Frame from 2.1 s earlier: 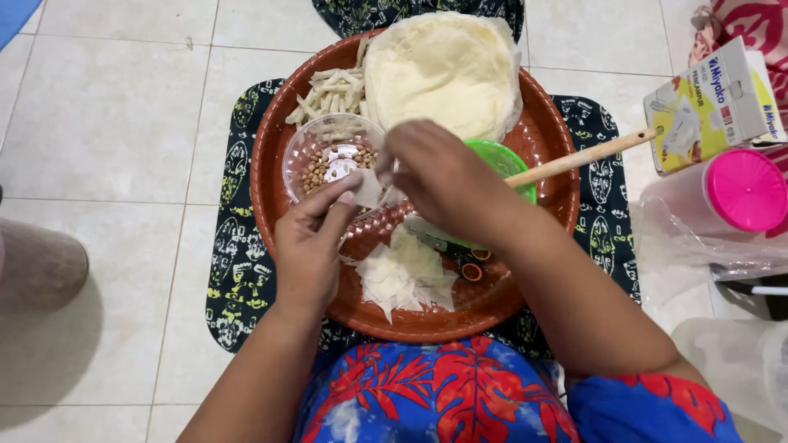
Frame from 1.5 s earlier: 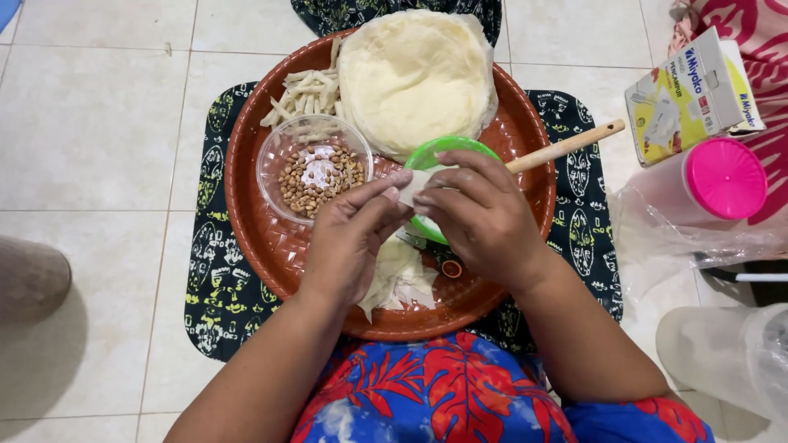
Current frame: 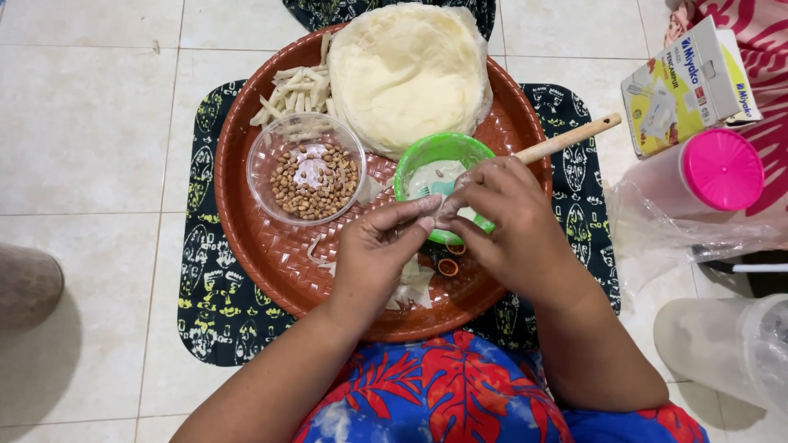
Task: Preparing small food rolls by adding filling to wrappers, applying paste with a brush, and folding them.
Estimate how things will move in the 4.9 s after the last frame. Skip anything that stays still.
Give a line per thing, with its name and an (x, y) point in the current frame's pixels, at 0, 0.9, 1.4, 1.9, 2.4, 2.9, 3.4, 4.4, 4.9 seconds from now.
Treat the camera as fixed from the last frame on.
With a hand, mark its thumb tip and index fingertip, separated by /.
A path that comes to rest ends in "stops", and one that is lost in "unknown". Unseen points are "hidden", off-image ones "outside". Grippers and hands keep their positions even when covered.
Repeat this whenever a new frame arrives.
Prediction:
small pale pastry wrapper piece: (438, 214) (438, 216) (436, 211) (432, 210) (437, 203) (439, 205) (431, 211) (423, 201) (420, 194)
left hand: (432, 227)/(431, 204) (426, 231)/(431, 206) (415, 229)/(408, 178) (422, 219)/(408, 181) (379, 190)/(408, 177) (407, 205)/(415, 174) (439, 226)/(417, 168) (421, 210)/(378, 144) (419, 202)/(399, 143)
right hand: (440, 216)/(448, 210) (438, 215)/(443, 216) (441, 211)/(442, 212) (433, 218)/(439, 219) (441, 204)/(446, 204) (443, 205)/(448, 201) (445, 213)/(442, 207) (577, 145)/(636, 102) (535, 151)/(552, 131)

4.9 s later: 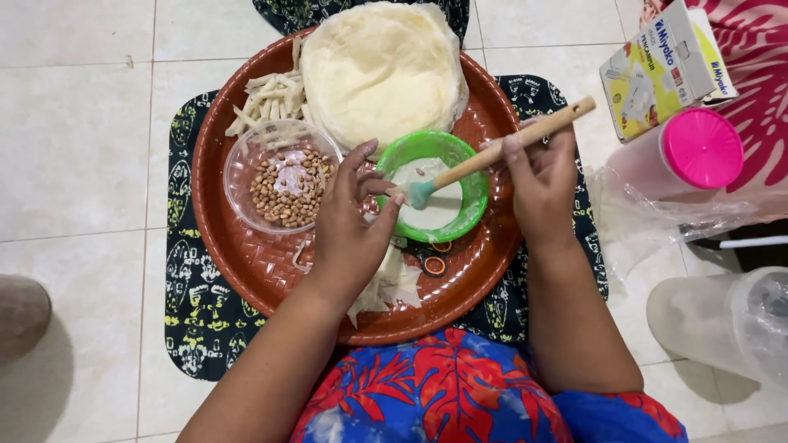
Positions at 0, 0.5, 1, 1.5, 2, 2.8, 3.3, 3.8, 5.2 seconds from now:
wooden-handled teal silicone brush: (497, 151) (564, 199) (561, 205) (554, 218) (558, 215) (497, 161) (486, 155) stops
small pale pastry wrapper piece: (398, 194) (404, 196) (407, 200) (406, 201) (405, 200) (406, 198) (405, 196) (414, 199) (404, 212)
left hand: (398, 202)/(373, 145) (397, 204)/(388, 152) (405, 208)/(401, 157) (401, 209)/(397, 155) (399, 208)/(394, 157) (411, 206)/(374, 147) (407, 206)/(368, 146) (413, 211)/(374, 149) (419, 224)/(379, 156)
right hand: (510, 144)/(526, 123) (596, 202)/(645, 178) (575, 214)/(631, 192) (568, 222)/(615, 198) (581, 219)/(635, 203) (511, 140)/(533, 112) (528, 139)/(560, 102) (421, 195)/(420, 186) (407, 218)/(409, 210)

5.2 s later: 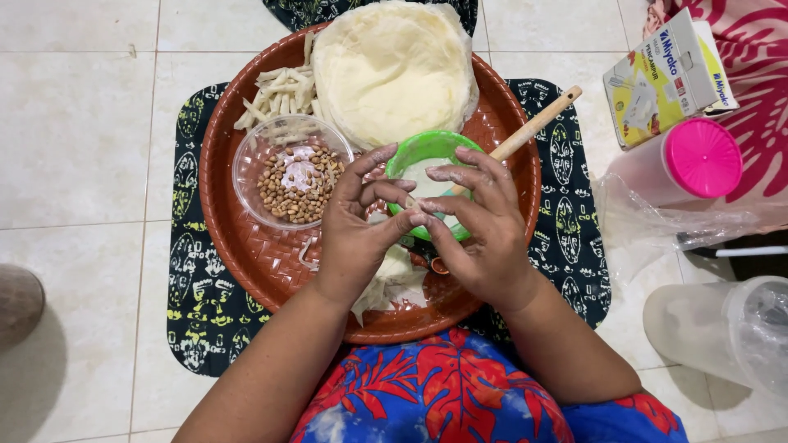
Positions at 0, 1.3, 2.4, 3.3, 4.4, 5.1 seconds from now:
left hand: (429, 220)/(391, 151) (400, 201)/(370, 145) (341, 184)/(344, 160) (384, 254)/(363, 219) (360, 248)/(365, 238) (326, 235)/(328, 225)
right hand: (417, 213)/(420, 205) (475, 189)/(474, 170) (483, 181)/(489, 166) (398, 195)/(386, 173) (276, 165)/(277, 165) (300, 158)/(296, 164)

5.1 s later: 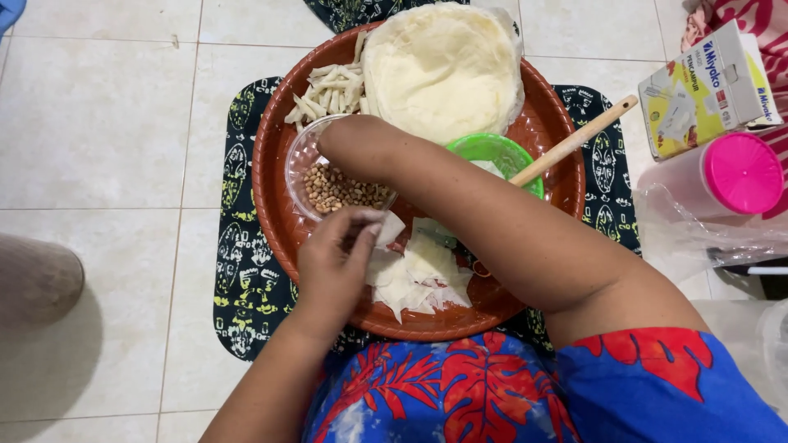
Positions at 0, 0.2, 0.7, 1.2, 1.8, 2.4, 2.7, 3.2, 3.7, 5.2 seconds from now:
small pale pastry wrapper piece: (388, 228) (374, 227) (370, 223) (355, 214) (418, 197) (454, 203) (455, 206) (456, 207) (465, 206) (474, 218)
left hand: (377, 231)/(380, 222) (357, 229)/(365, 221) (354, 221)/(361, 211) (348, 225)/(332, 191) (409, 213)/(404, 197) (448, 213)/(445, 192) (446, 214)/(445, 192) (448, 213)/(448, 188) (452, 219)/(455, 193) (467, 225)/(468, 180)
right hand: (348, 154)/(342, 160) (338, 153)/(339, 161) (336, 153)/(338, 157) (351, 151)/(347, 146) (439, 209)/(434, 204) (472, 202)/(472, 211) (474, 203)/(471, 209) (475, 210)/(478, 213) (479, 203)/(482, 214) (487, 213)/(487, 218)

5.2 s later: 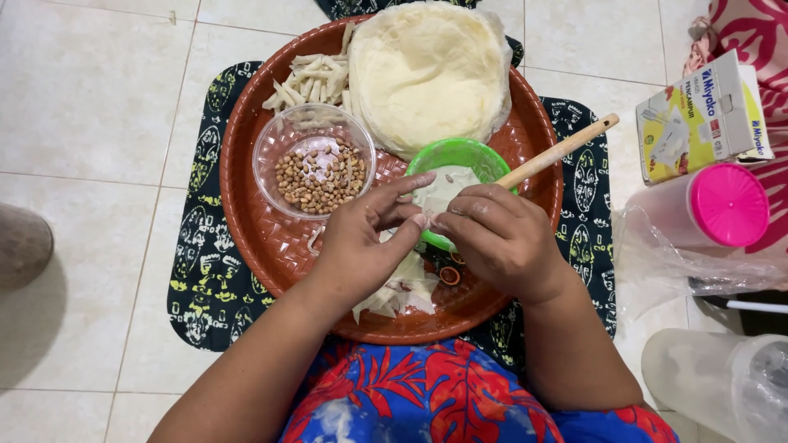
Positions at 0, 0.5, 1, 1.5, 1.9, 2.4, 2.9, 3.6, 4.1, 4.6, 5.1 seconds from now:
wooden-handled teal silicone brush: (527, 170) (527, 170) (527, 170) (527, 170) (527, 170) (527, 170) (527, 170) (533, 171) (620, 217) (633, 226) (618, 230)
small pale pastry wrapper piece: (428, 218) (424, 213) (423, 213) (419, 221) (423, 227) (452, 187) (448, 174) (433, 172) (438, 181) (445, 189) (446, 191)
left hand: (423, 224)/(428, 179) (416, 218)/(421, 173) (412, 224)/(419, 170) (410, 236)/(422, 184) (413, 241)/(440, 185) (454, 206)/(449, 189) (452, 181)/(448, 175) (432, 181)/(426, 178) (435, 190)/(428, 186) (440, 198)/(435, 191) (445, 198)/(438, 193)
right hand: (439, 213)/(440, 219) (436, 212)/(438, 214) (439, 215)/(429, 209) (429, 216)/(430, 213) (429, 224)/(436, 219) (461, 189)/(461, 190) (459, 189)/(462, 179) (534, 158)/(545, 142) (644, 212)/(694, 204) (646, 229)/(708, 225) (627, 231)/(665, 226)

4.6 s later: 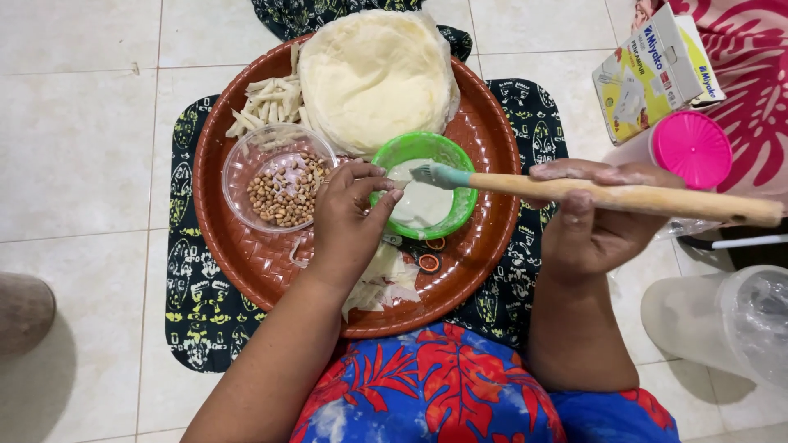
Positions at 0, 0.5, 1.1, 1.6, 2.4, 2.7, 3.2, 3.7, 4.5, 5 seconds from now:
wooden-handled teal silicone brush: (563, 191) (546, 197) (532, 199) (524, 193) (480, 146) stops
small pale pastry wrapper piece: (400, 186) (401, 187) (399, 188) (396, 186) (394, 182) (393, 182) (394, 183) (394, 191) (389, 198) (391, 199)
left hand: (397, 195)/(391, 189) (402, 194)/(394, 191) (399, 193)/(390, 187) (399, 190)/(389, 187) (389, 188)/(386, 184) (393, 190)/(390, 186) (399, 190)/(391, 188) (399, 197)/(384, 194) (408, 209)/(386, 189) (408, 210)/(393, 194)
right hand: (578, 191)/(630, 178) (557, 196)/(592, 185) (526, 195)/(564, 188) (518, 186)/(550, 178) (530, 126)/(594, 98) (416, 182)/(414, 172) (395, 188)/(400, 183) (395, 193)/(399, 191) (402, 210)/(391, 200) (405, 206)/(395, 202)

